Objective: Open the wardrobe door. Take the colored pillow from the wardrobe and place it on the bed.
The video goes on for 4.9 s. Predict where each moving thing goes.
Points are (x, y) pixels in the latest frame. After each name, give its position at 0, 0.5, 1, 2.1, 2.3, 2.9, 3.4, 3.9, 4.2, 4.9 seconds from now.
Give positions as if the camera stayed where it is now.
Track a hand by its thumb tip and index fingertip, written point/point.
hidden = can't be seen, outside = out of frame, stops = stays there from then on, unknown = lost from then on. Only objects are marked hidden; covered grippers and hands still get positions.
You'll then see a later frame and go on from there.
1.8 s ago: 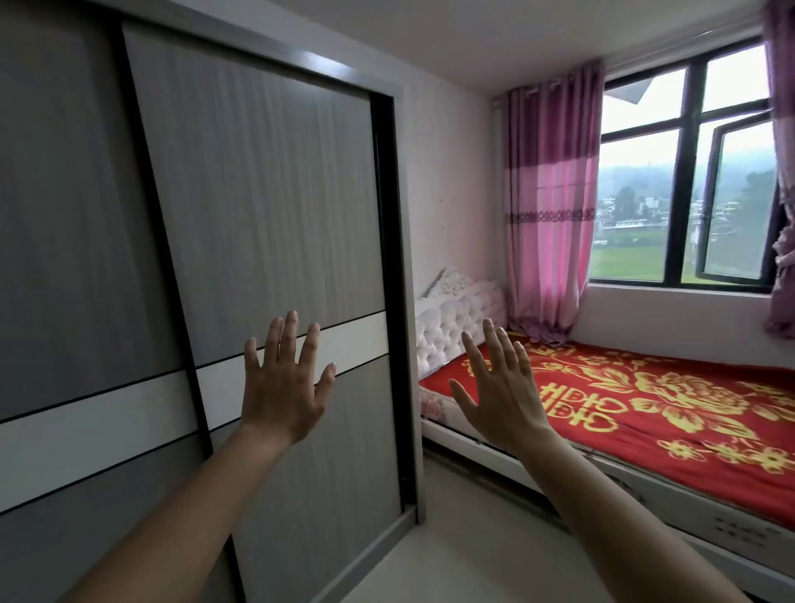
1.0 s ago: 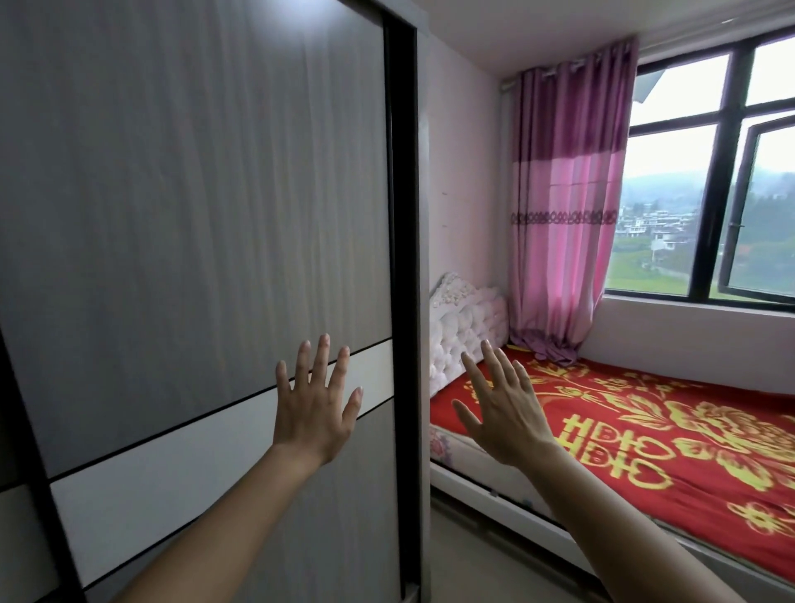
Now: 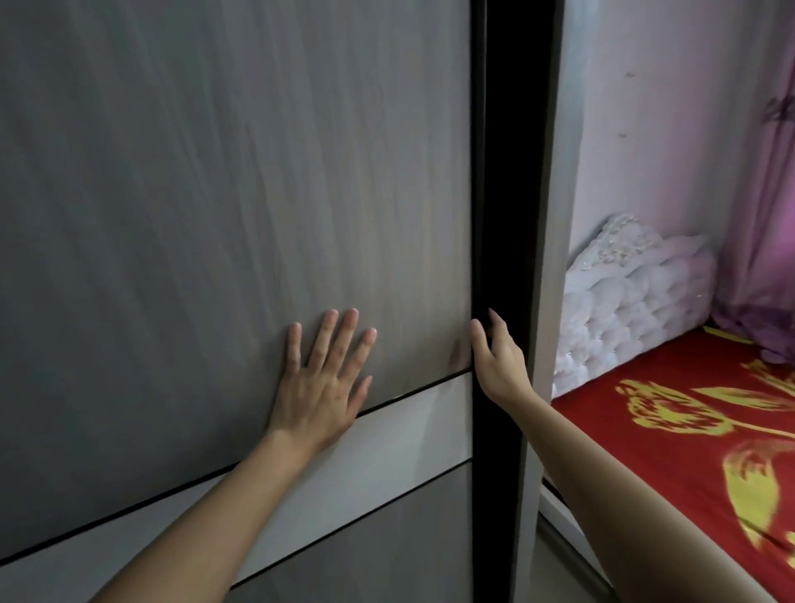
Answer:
gray sliding wardrobe door with white stripe: (242, 354) (248, 369) (134, 403) outside outside outside outside hidden hidden hidden
multicolored patterned pillow: hidden hidden hidden (370, 557) (370, 557) (370, 557) (370, 557) (370, 557) (370, 557) (360, 597)
left hand: (367, 373)/(366, 324) (369, 372)/(364, 325) (280, 405)/(269, 354) outside outside outside (288, 448)/(283, 400) (361, 489)/(357, 459) (353, 550)/(348, 510) outside
right hand: (474, 323)/(488, 311) (473, 316)/(483, 319) (397, 351)/(410, 341) outside outside (113, 454)/(128, 400) (374, 442)/(390, 400) (421, 458)/(430, 431) (399, 511)/(403, 488) outside/(382, 595)

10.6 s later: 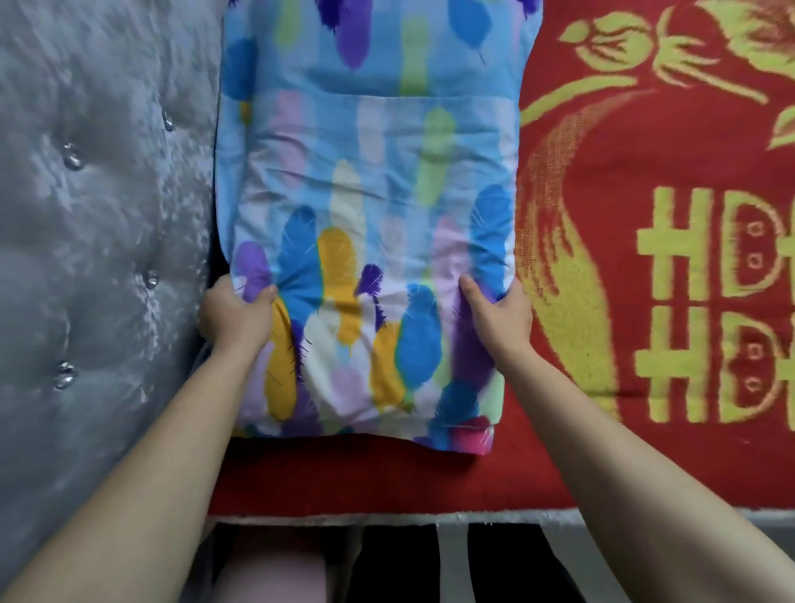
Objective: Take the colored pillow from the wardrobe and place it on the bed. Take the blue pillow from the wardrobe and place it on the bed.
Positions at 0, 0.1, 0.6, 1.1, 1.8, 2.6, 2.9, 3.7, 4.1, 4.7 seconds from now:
multicolored patterned pillow: (370, 211) (371, 214) (364, 122) (364, 150) (392, 163) stops
left hand: (270, 285)/(244, 287) (260, 274)/(243, 276) (217, 155)/(192, 129) (322, 296)/(291, 256) unknown
right hand: (465, 276)/(490, 281) (481, 266)/(505, 274) (499, 157)/(551, 143) (432, 296)/(452, 248) unknown

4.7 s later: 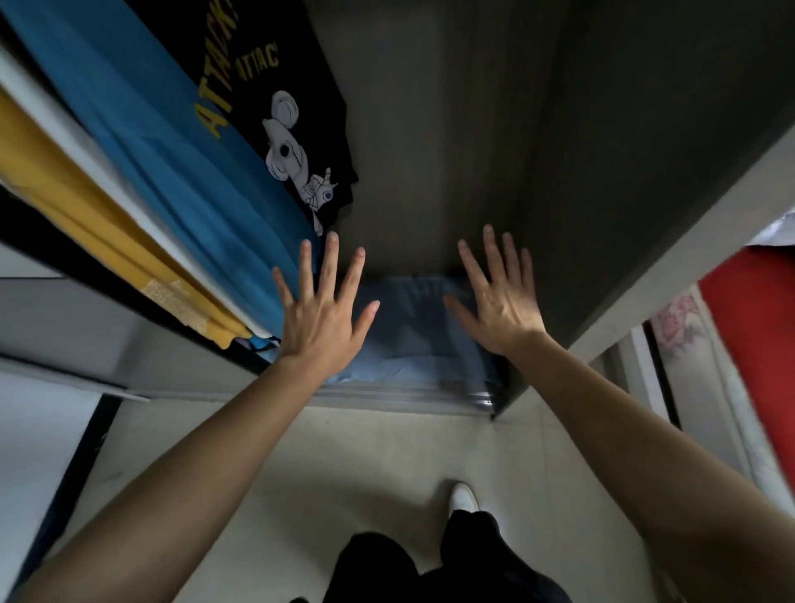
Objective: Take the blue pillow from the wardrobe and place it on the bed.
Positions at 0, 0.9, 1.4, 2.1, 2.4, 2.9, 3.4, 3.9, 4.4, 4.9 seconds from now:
plain blue pillow: (397, 333) (397, 333) (397, 333) (394, 333) (393, 351) (380, 398) (392, 427) outside outside outside
left hand: (375, 301)/(355, 248) (371, 362)/(367, 341) (385, 382)/(383, 357) (358, 359)/(371, 348) (367, 393)/(365, 355) (343, 404)/(355, 385) (352, 408)/(382, 386) outside outside outside
right hand: (448, 295)/(467, 242) (401, 377)/(414, 350) (408, 386)/(414, 361) (415, 367)/(412, 342) (415, 383)/(408, 359) (403, 407)/(400, 384) (422, 463)/(432, 424) outside outside outside

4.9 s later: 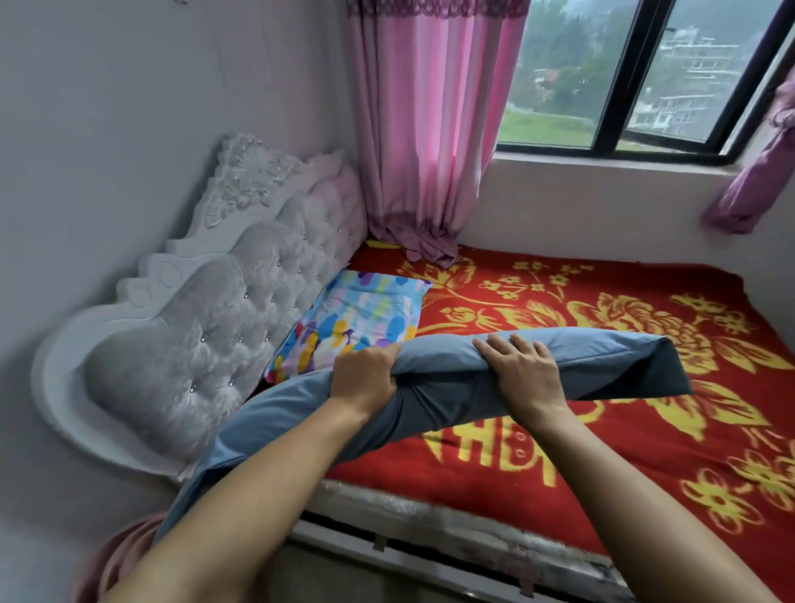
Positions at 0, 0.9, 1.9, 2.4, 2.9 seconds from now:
plain blue pillow: (429, 385) (387, 275) (366, 308) (352, 305) (350, 307)
left hand: (385, 371)/(396, 348) (370, 252)/(363, 258) (326, 311)/(308, 326) (300, 301)/(287, 303) (319, 329)/(310, 323)
right hand: (499, 366)/(479, 340) (412, 287)/(431, 279) (381, 321)/(411, 326) (360, 317)/(385, 312) (352, 342)/(366, 333)

